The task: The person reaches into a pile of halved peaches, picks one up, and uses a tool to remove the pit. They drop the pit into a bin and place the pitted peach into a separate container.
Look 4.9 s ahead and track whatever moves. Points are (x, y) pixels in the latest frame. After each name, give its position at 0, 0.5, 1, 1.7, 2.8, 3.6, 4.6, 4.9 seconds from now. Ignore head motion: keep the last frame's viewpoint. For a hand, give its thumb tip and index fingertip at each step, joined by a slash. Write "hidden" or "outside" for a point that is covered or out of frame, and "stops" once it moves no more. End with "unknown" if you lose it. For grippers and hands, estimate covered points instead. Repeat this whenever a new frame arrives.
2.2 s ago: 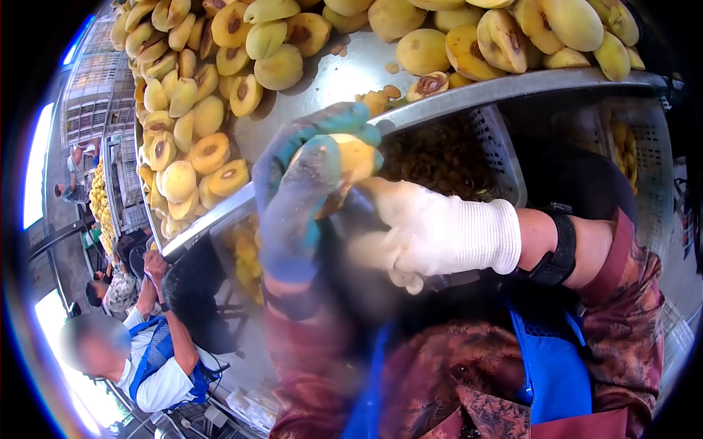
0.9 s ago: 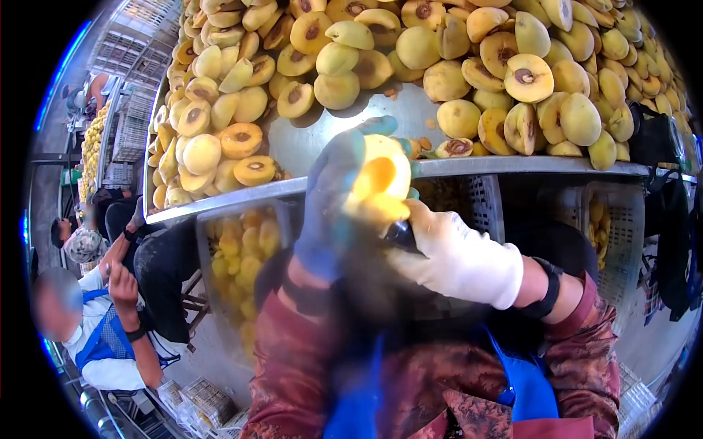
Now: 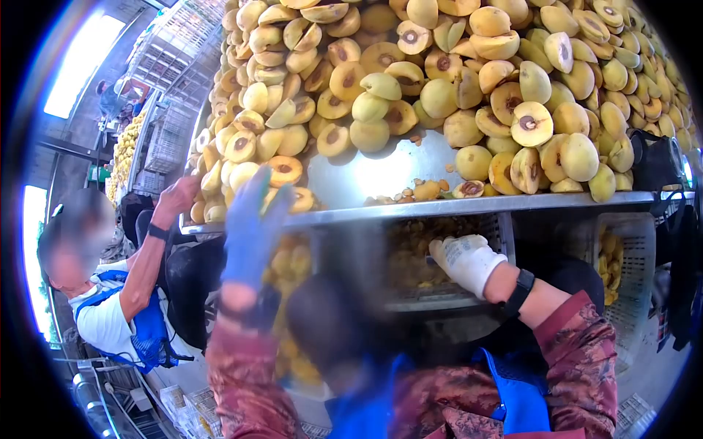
black-handled pitting tool: (433, 257) (433, 221) (411, 228) (404, 223) (393, 235) (412, 256) (418, 239) (420, 234)
yellow peach half: (333, 139) (343, 152) (373, 194) (390, 202) (394, 212) (408, 219) hidden hidden
yellow peach half: (369, 134) (369, 134) (369, 134) (369, 134) (369, 134) (369, 134) (368, 150) (367, 158)
left hand: (285, 195)/(267, 173) (343, 152)/(337, 128) (340, 169)/(369, 163) (378, 182)/(392, 171) (394, 193)/(394, 182) (396, 190)/(416, 190) (383, 141)/(365, 134) (335, 146)/(366, 138)
right hand: (452, 263)/(447, 256) (432, 236)/(433, 213) (398, 249)/(406, 215) (401, 236)/(411, 218) (394, 256)/(397, 234) (402, 281)/(411, 279) (436, 272)/(434, 263) (417, 252)/(417, 226)

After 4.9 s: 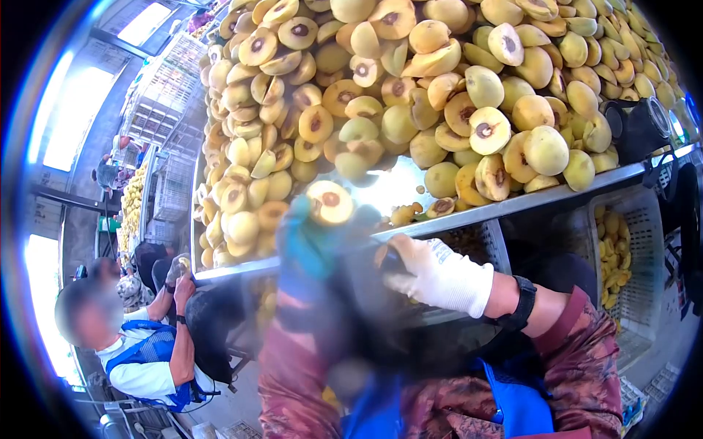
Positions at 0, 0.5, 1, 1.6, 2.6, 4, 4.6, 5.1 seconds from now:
black-handled pitting tool: (390, 261) (378, 246) (377, 253) (370, 259) (358, 259) (360, 268) (375, 272) (382, 285)
yellow peach half: (330, 202) (350, 231) (358, 235) (356, 240) (348, 244) (350, 250) (365, 248) (376, 257)
left hand: (300, 198)/(329, 182) (313, 216)/(343, 197) (322, 224)/(354, 203) (317, 231)/(339, 205) (330, 234)/(334, 214) (320, 242)/(329, 218) (336, 233)/(351, 214) (358, 242)/(374, 229)
right hand: (389, 278)/(387, 254) (377, 262)/(384, 236) (376, 264)/(382, 245) (371, 269)/(372, 252) (362, 275)/(363, 250) (363, 288)/(359, 267) (372, 293)/(374, 279) (375, 312)/(378, 304)

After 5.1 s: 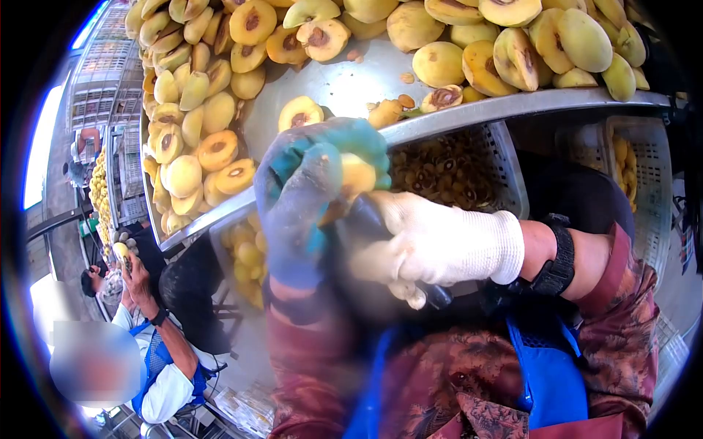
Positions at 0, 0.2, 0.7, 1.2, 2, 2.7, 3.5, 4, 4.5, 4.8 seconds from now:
black-handled pitting tool: (368, 225) (376, 233) (391, 250) (387, 255) (392, 269) (386, 217) hidden hidden (411, 168) (409, 181)
yellow peach half: (351, 179) (358, 185) (340, 191) (338, 186) (356, 193) (349, 151) (211, 261) hidden hidden hidden
yellow peach half: (301, 116) (301, 116) (301, 116) (301, 116) (301, 116) (301, 116) (301, 116) (309, 120) (228, 132) (275, 143)
left hand: (314, 154)/(344, 132) (339, 167)/(356, 140) (375, 200)/(376, 160) (385, 201)/(378, 155) (401, 225)/(388, 164) (309, 120)/(348, 88) (210, 262)/(186, 248) (310, 130)/(297, 94) (197, 128)/(229, 89) (263, 114)/(272, 84)
right hand: (363, 273)/(365, 256) (365, 281)/(385, 272) (373, 296)/(405, 293) (363, 300)/(386, 288) (370, 317)/(400, 314) (375, 235)/(380, 201) (453, 188)/(444, 180) (434, 187)/(430, 174) (418, 184)/(416, 147) (415, 194)/(417, 170)

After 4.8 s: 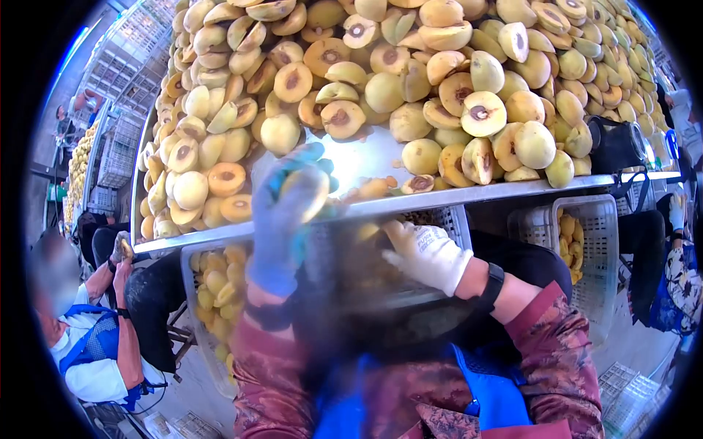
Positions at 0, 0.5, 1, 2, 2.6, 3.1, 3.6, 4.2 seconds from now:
black-handled pitting tool: (384, 241) (381, 237) (381, 238) (370, 224) (357, 232) (366, 249) (373, 256) hidden
yellow peach half: (305, 193) (349, 220) (347, 222) (336, 204) (343, 209) (368, 217) (366, 212) hidden
left hand: (314, 173)/(316, 150) (371, 220)/(360, 186) (366, 222)/(357, 184) (289, 176)/(337, 158) (324, 189)/(339, 172) (358, 189)/(373, 189) (327, 173)/(370, 178) (236, 200)/(208, 173)
right hand: (388, 252)/(392, 234) (388, 252)/(390, 228) (401, 240)/(396, 231) (366, 244)/(370, 205) (361, 238)/(364, 223) (367, 265)/(371, 240) (365, 270)/(373, 263) (398, 261)/(395, 256)

